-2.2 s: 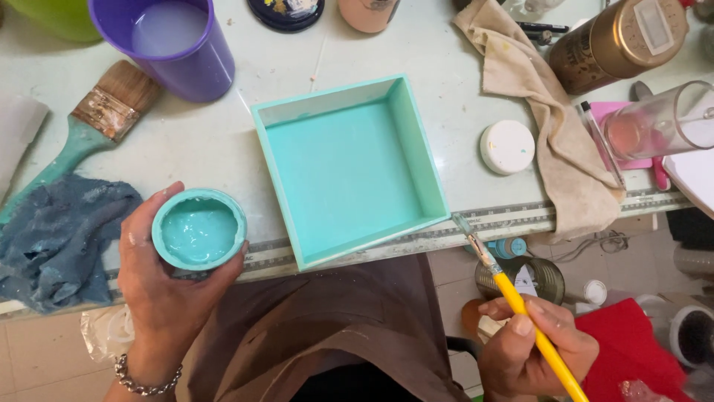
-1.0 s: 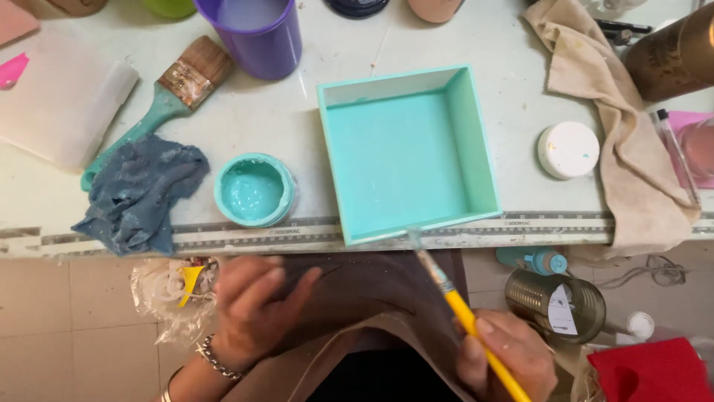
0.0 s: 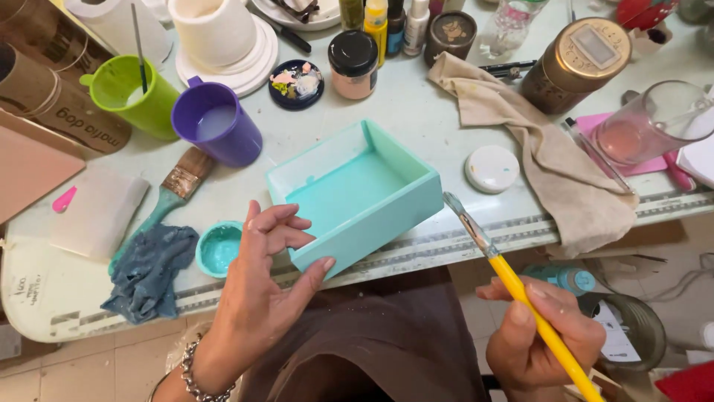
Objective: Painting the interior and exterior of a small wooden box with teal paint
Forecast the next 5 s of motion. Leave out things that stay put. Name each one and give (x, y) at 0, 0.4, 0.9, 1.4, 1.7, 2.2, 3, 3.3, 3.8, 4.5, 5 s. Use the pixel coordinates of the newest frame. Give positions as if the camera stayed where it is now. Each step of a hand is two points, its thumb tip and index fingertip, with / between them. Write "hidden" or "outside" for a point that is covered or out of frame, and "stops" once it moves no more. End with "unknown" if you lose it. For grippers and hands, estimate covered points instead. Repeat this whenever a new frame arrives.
yellow-handled paintbrush: (529, 307) (456, 316) (458, 331) (479, 336) (485, 332) (453, 340) (433, 289) (312, 267) (302, 238) (315, 251) (490, 254)
blue rag: (150, 271) (150, 271) (150, 271) (150, 271) (150, 271) (150, 271) (156, 257) (146, 263) (148, 268) (158, 263) (158, 262)
left hand: (329, 264)/(301, 231) (330, 263)/(294, 212) (348, 279)/(321, 243) (349, 278)/(340, 249) (356, 284)/(340, 252) (337, 302)/(304, 267) (155, 268)/(148, 267) (139, 280)/(130, 275) (141, 301)/(129, 305) (143, 290)/(136, 294) (140, 273)/(138, 275)
right hand: (525, 304)/(542, 299) (446, 318)/(460, 301) (457, 341)/(466, 319) (465, 331)/(469, 318) (472, 333)/(476, 318) (450, 353)/(449, 330) (455, 289)/(445, 300) (281, 263)/(289, 254) (252, 241)/(263, 238) (299, 244)/(314, 240) (525, 249)/(514, 248)

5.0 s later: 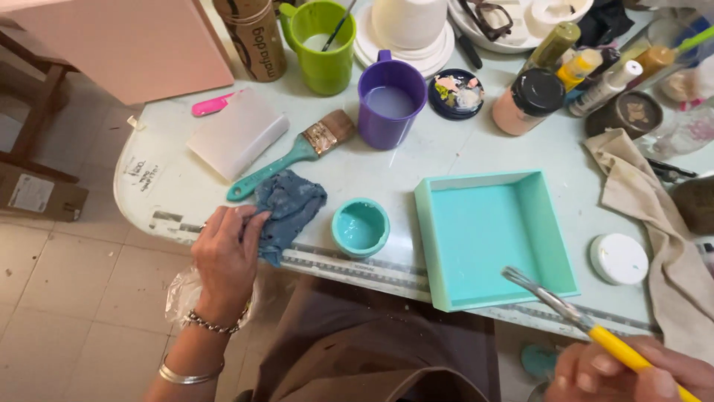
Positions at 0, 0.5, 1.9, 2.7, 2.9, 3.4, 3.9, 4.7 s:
teal wooden box: (493, 239) (493, 239) (493, 239) (493, 239) (493, 239) (493, 239) (493, 239) (510, 227)
yellow-handled paintbrush: (614, 346) hidden outside outside outside outside (673, 379) (661, 346)
blue rag: (284, 210) (274, 226) (287, 215) (285, 217) (286, 215) (290, 222) stops
left hand: (264, 212)/(258, 213) (166, 228)/(241, 202) (284, 228)/(269, 241) (282, 228)/(267, 242) (278, 228)/(268, 239) (292, 271)/(292, 278) (431, 312)/(421, 250) (413, 226)/(440, 234)

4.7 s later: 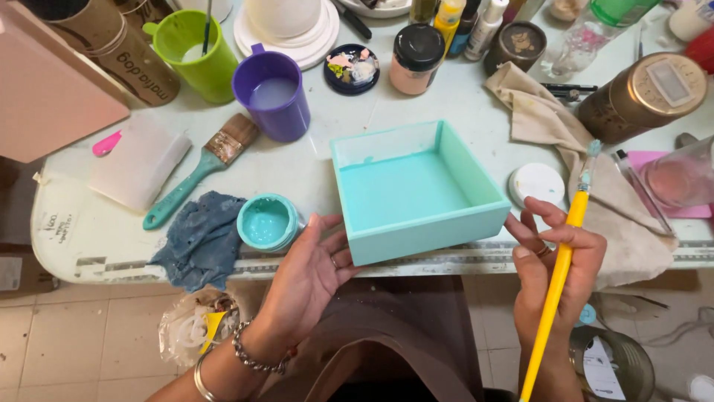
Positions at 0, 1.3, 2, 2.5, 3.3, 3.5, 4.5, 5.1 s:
teal wooden box: (415, 192) (421, 191) (410, 191) (410, 194) (410, 195) (408, 195) (414, 196) (423, 208)
yellow-handled paintbrush: (561, 271) (522, 254) (601, 281) (589, 320) (601, 276) (564, 254) (569, 263) (605, 292)
left hand: (313, 217)/(352, 216) (337, 194)/(384, 185) (321, 184)/(376, 188) (319, 190)/(377, 199) (321, 193)/(375, 198) (320, 195)/(374, 200) (325, 202)/(385, 204) (361, 218)/(391, 206)
right hand: (524, 251)/(551, 239) (462, 239)/(525, 219) (583, 271)/(601, 249) (578, 304)/(577, 289) (580, 247)/(588, 236) (522, 209)/(556, 199) (540, 229)/(552, 212) (599, 309)/(609, 277)

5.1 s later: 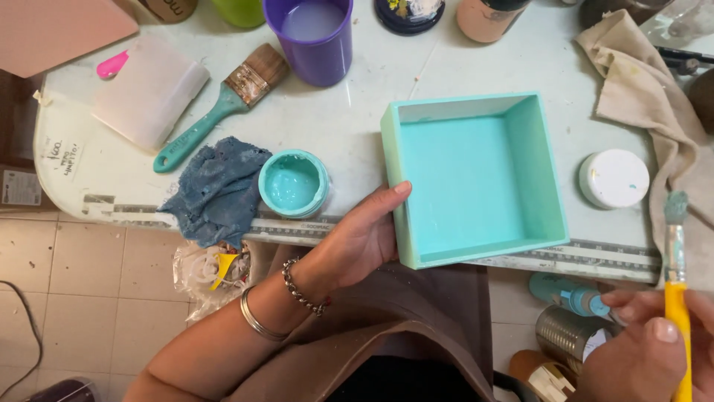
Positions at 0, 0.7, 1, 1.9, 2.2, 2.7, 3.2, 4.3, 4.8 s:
teal wooden box: (473, 180) (456, 157) (448, 151) (458, 151) (471, 140) (481, 139) (478, 146) (490, 144) (492, 140)
yellow-handled paintbrush: (676, 307) (671, 357) (670, 344) (504, 351) (597, 349) (551, 332) (621, 342) (570, 226) (579, 256)
left hand: (405, 185)/(436, 173) (405, 204)/(411, 163) (400, 203)/(405, 161) (404, 207)/(409, 158) (412, 237)/(405, 157) (411, 245)/(409, 166) (411, 249)/(408, 167) (415, 248)/(414, 170) (413, 248)/(413, 169)
right hand: (666, 325)/(684, 291) (660, 337)/(669, 338) (638, 300)/(642, 295) (496, 352)/(490, 335) (582, 337)/(575, 333) (527, 314)/(529, 308) (560, 294)/(564, 292) (490, 223)/(484, 227) (509, 242)/(509, 241)

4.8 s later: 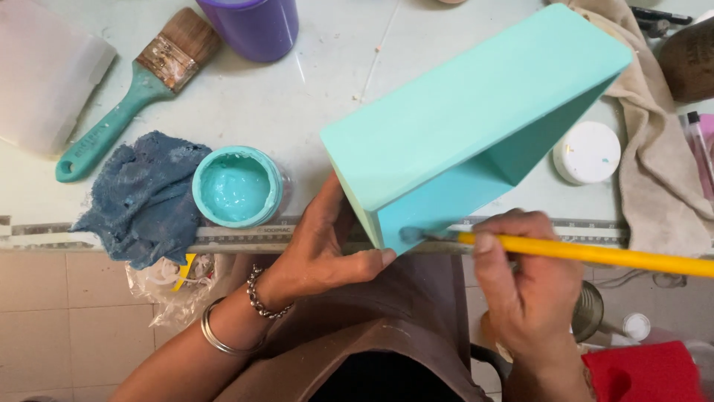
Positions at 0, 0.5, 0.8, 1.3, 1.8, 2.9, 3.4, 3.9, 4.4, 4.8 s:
teal wooden box: (469, 125) (477, 134) (475, 132) (472, 136) (476, 137) (476, 138) (455, 128) (461, 134) (440, 149) (473, 172)
yellow-handled paintbrush: (563, 250) (601, 236) (570, 256) (620, 306) (625, 277) (600, 266) (589, 247) (620, 275) outside (626, 291)
left hand: (387, 254)/(381, 161) (387, 258)/(387, 169) (388, 256)/(382, 165) (384, 255)/(383, 164) (385, 258)/(378, 154) (383, 258)/(383, 154) (382, 251)/(375, 156) (382, 255)/(377, 158) (366, 236)/(368, 146) (367, 223)/(402, 153)
right hand: (490, 238)/(488, 234) (548, 215)/(548, 214) (491, 235)/(491, 229) (569, 252)/(575, 242) (555, 233)/(562, 230) (509, 214)/(509, 218) (529, 223)/(525, 223) (568, 240)/(568, 242) outside (627, 228)/(590, 194)

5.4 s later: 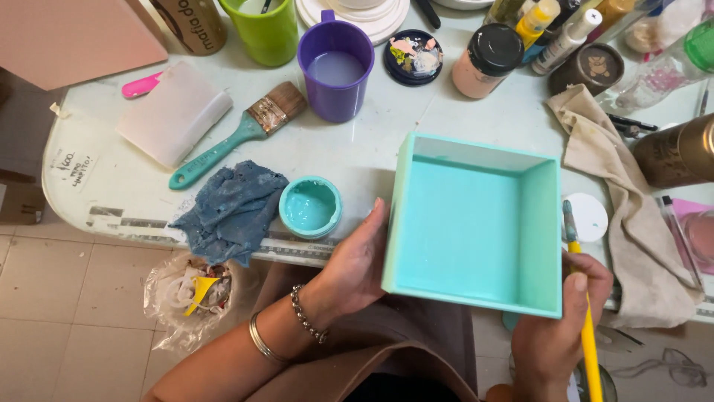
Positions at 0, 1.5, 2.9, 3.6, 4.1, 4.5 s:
teal wooden box: (474, 223) (482, 231) (232, 164) (267, 173) (352, 172) (344, 185)
jar of teal paint: (311, 208) (311, 208) (357, 204) (443, 165) (464, 160) (464, 160)
yellow-handled paintbrush: (585, 307) (629, 159) (390, 207) (463, 172) (480, 265) (471, 244)
left hand: (381, 203)/(428, 207) (371, 204)/(440, 217) (104, 244)/(188, 169) (169, 231)/(230, 176) (283, 227)/(317, 176) (298, 234)/(286, 153)
right hand: (583, 280)/(568, 260) (601, 88)/(554, 91) (340, 229)/(376, 184) (424, 169)/(448, 172) (439, 247)/(471, 231) (412, 245)/(451, 232)

